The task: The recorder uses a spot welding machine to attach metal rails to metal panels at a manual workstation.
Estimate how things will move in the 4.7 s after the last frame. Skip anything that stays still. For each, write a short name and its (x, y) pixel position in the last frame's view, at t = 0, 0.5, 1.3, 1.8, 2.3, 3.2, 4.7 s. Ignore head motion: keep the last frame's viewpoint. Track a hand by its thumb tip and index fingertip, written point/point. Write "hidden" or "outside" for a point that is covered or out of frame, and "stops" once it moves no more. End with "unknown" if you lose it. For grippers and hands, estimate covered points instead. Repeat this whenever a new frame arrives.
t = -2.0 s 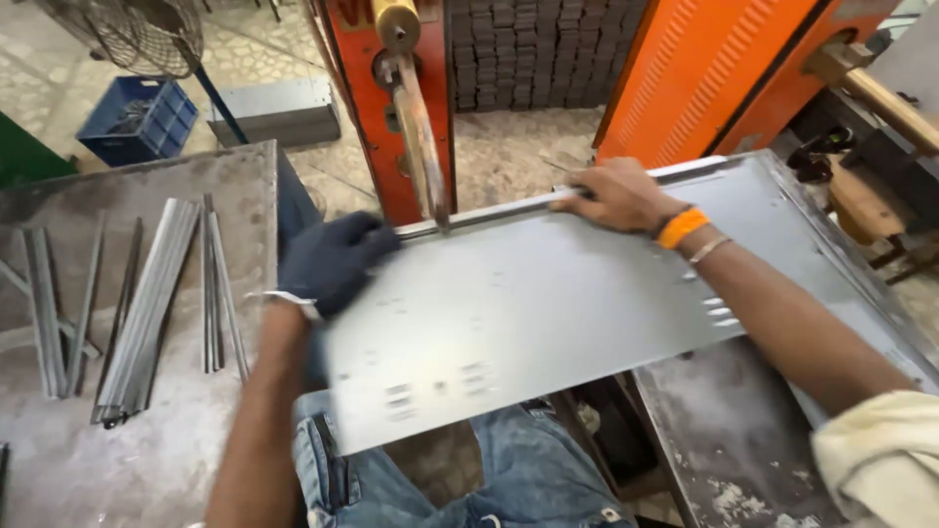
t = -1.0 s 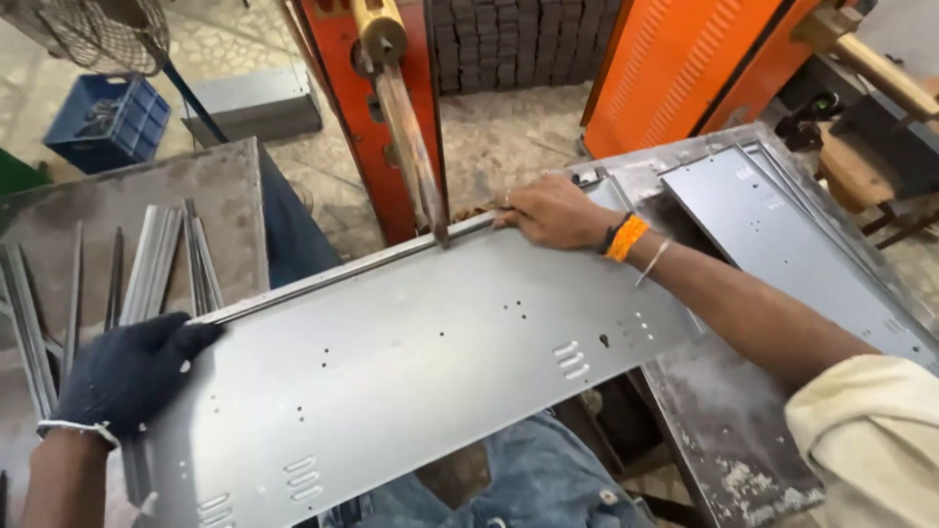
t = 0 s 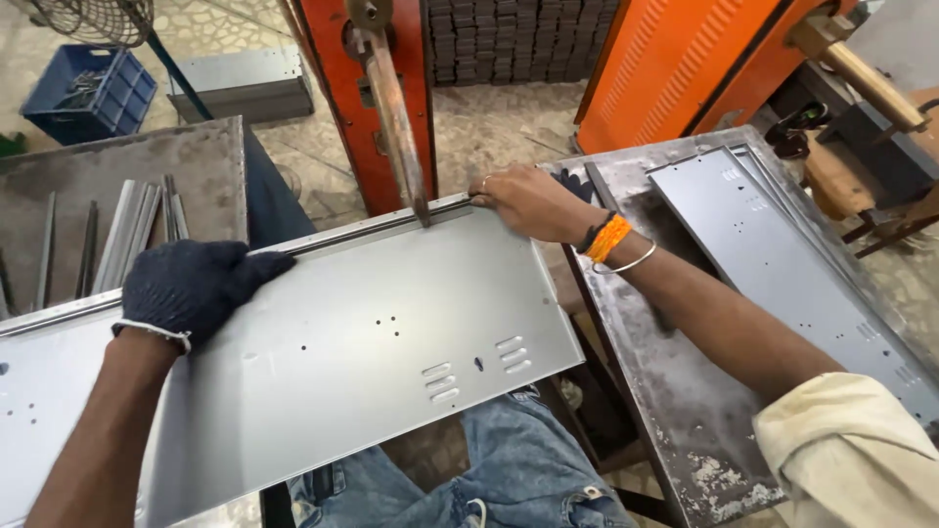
gray vented metal panel: (271, 374) (287, 362) (235, 401) (335, 461) (352, 462) (308, 499) hidden
long metal spacer bar: (301, 246) (306, 244) (264, 278) (385, 351) (380, 353) (513, 291) (691, 290)
thin metal rail: (301, 254) (313, 249) (264, 284) (392, 354) (380, 359) (293, 399) hidden
left hand: (281, 265)/(243, 277) (299, 259)/(262, 273) (246, 302)/(207, 316) (384, 368)/(340, 379) (377, 375)/(343, 379) (282, 411)/(268, 421) (610, 333)/(616, 327)
right hand: (496, 198)/(485, 193) (514, 202)/(492, 198) (472, 215)/(458, 206) (512, 336)/(498, 291) (466, 349)/(453, 310) (584, 308)/(598, 299) (707, 305)/(701, 295)

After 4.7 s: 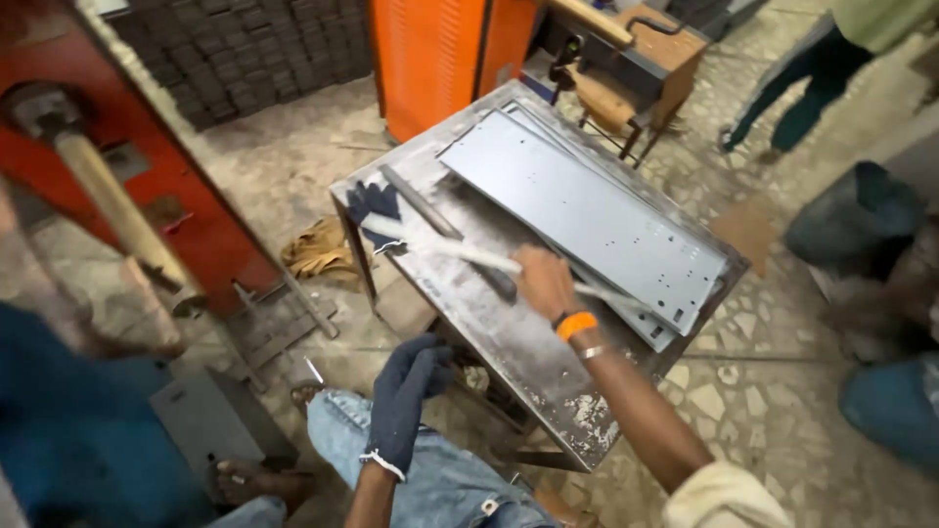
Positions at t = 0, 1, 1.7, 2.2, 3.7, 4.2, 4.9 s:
gray vented metal panel: (584, 217) (494, 236) (218, 444) (101, 439) (153, 357) (154, 360) (199, 367)
long metal spacer bar: (499, 264) (514, 200) (576, 158) (334, 199) (168, 235) (126, 244) (113, 254)
thin metal rail: hidden hidden hidden hidden outside (4, 525) (31, 377)
left hand: (423, 355)/(433, 341) (450, 306)/(452, 300) outside/(228, 515) (236, 430)/(225, 388) outside unknown
right hand: (517, 272)/(509, 265) (538, 213)/(581, 212) (588, 157)/(555, 185) (318, 222)/(297, 207) (135, 241)/(154, 234) (113, 244)/(139, 237) (114, 241)/(128, 232)

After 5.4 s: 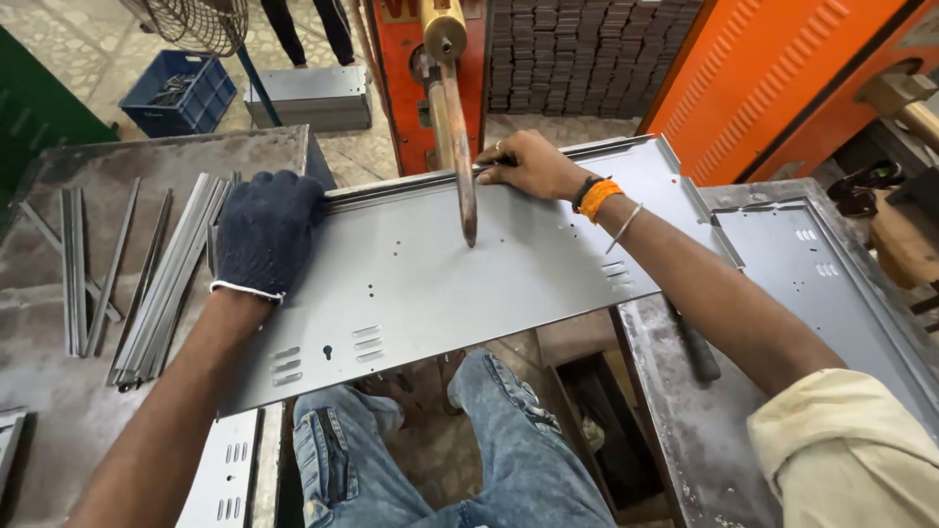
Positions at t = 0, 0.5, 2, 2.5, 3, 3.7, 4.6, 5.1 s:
gray vented metal panel: (469, 271) (454, 267) (448, 312) (455, 352) (512, 332) (562, 319) (606, 327) (408, 354)
long metal spacer bar: (462, 175) (440, 176) (470, 206) (481, 243) (515, 227) (562, 218) (604, 227) (417, 246)
thin metal rail: (448, 185) (433, 184) (462, 213) (473, 250) (514, 234) (554, 225) (596, 234) (409, 253)
left hand: (311, 206)/(310, 204) (260, 211)/(265, 195) (285, 241)/(283, 233) (283, 287)/(286, 269) (340, 257)/(343, 240) (394, 246)/(376, 250) (422, 219)/(413, 239) (237, 285)/(205, 288)
right hand: (483, 179)/(476, 162) (478, 173)/(476, 162) (544, 197)/(560, 200) (556, 234)/(567, 231) (550, 230)/(558, 218) (583, 225)/(601, 218) (619, 234)/(646, 241) (528, 231)/(539, 221)

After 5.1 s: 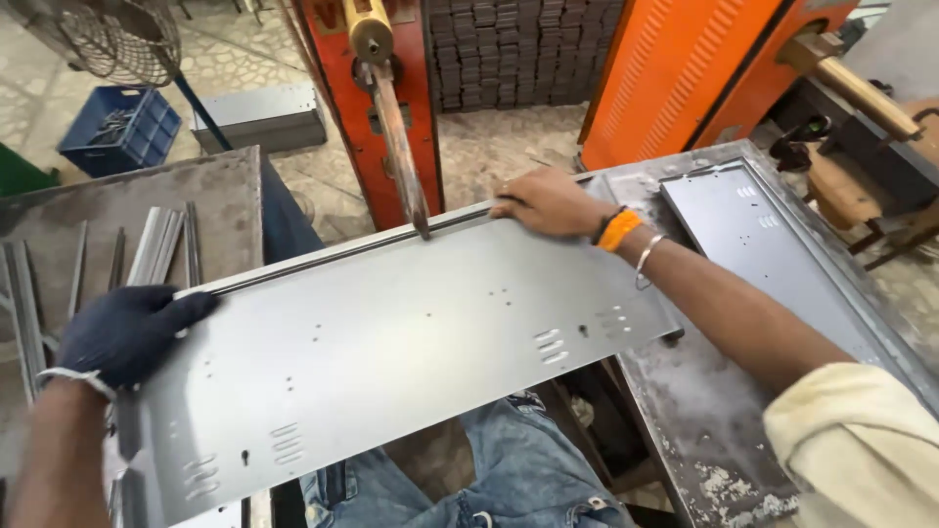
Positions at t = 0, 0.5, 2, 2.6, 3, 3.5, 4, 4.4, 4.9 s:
gray vented metal panel: (393, 345) (341, 360) (281, 402) (342, 471) (341, 467) outside outside (162, 486) (162, 486)
long metal spacer bar: (389, 239) (378, 236) (309, 277) (377, 357) (382, 359) (498, 303) (413, 339) (526, 365) (754, 307)
thin metal rail: (381, 248) (385, 242) (329, 277) (378, 364) (263, 421) outside outside hidden hidden
left hand: (214, 300)/(182, 308) (382, 246)/(366, 241) (331, 292)/(297, 304) (396, 378)/(361, 376) (374, 380)/(350, 374) (113, 506)/(113, 519) (171, 496)/(167, 475) (495, 351)/(519, 351) (615, 339)/(623, 337)
right hand: (494, 211)/(504, 201) (452, 223)/(469, 222) (480, 223)/(470, 208) (460, 346)/(452, 307) (428, 347)/(424, 333) (551, 310)/(553, 308) (480, 341)/(482, 340) (545, 382)/(548, 365) (738, 295)/(735, 282)

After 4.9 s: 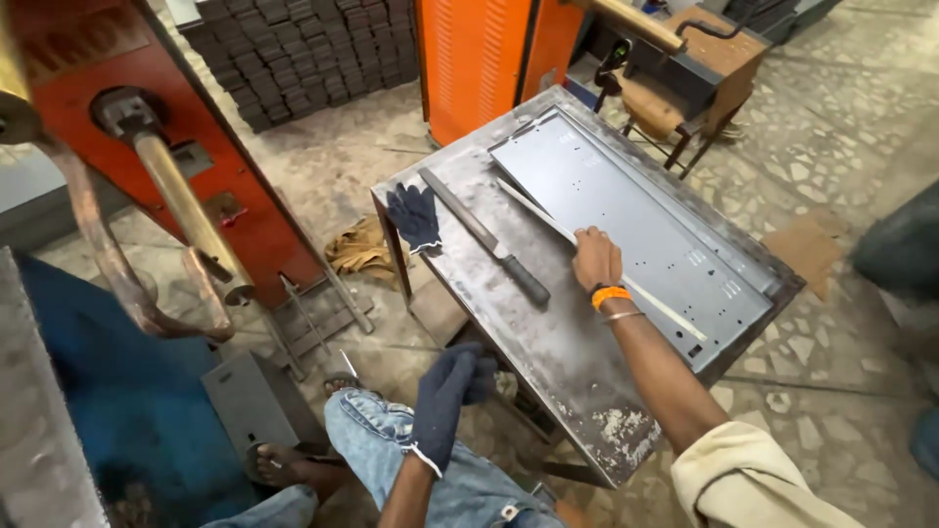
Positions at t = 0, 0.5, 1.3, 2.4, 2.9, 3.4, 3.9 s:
gray vented metal panel: (631, 238) (647, 231) (278, 323) (84, 463) (79, 415) (122, 364) (123, 354)
long metal spacer bar: (599, 260) (651, 226) (533, 124) (320, 246) (165, 255) (197, 227) (211, 224)
left hand: (464, 356)/(477, 347) (460, 362)/(476, 357) (259, 394)/(266, 369) (299, 401)/(294, 363) (289, 387)/(277, 353) outside (10, 520)/outside
right hand: (583, 253)/(577, 242) (615, 218)/(613, 216) (527, 211)/(527, 230) (301, 274)/(289, 254) (174, 253)/(189, 222) (176, 227)/(204, 222) (190, 227)/(214, 219)

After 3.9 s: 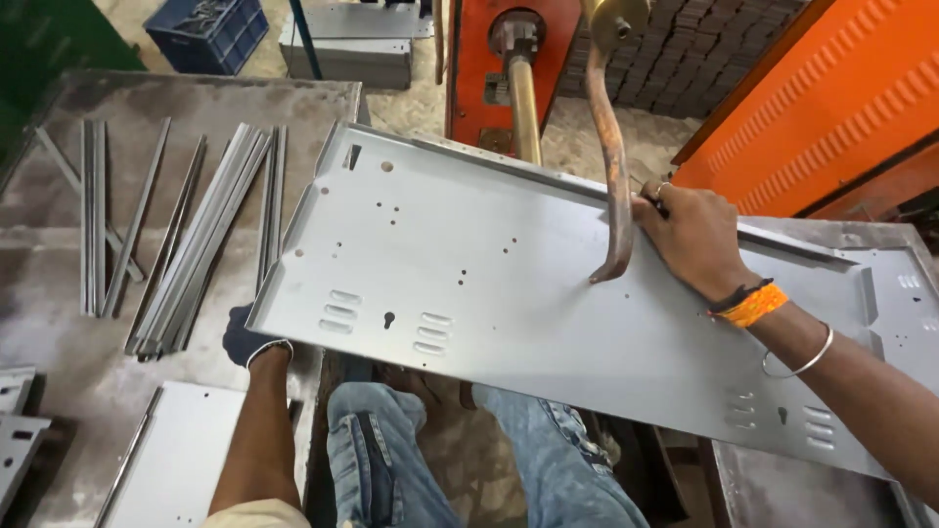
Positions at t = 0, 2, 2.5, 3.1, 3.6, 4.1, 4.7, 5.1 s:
gray vented metal panel: (558, 286) (567, 322) (598, 340) (574, 316) (579, 313) (583, 316) (576, 319) (578, 328)
long metal spacer bar: (646, 210) (630, 199) (638, 214) (584, 203) (579, 203) (583, 205) (591, 207) (617, 206)
thin metal rail: hidden (446, 305) (608, 223) (575, 211) (570, 210) (575, 212) (581, 214) (611, 214)
left hand: (285, 301)/(266, 313) (174, 374)/(178, 358) (465, 239)/(444, 234) (365, 223)/(361, 210) (370, 220)/(365, 202) (364, 215)/(363, 189) (389, 213)/(391, 201) (390, 216)/(386, 205)
right hand: (632, 203)/(644, 206) (608, 197)/(608, 192) (622, 218)/(620, 201) (615, 206)/(612, 194) (610, 204)/(610, 194) (589, 213)/(622, 207) (622, 207)/(618, 194) (723, 213)/(750, 218)

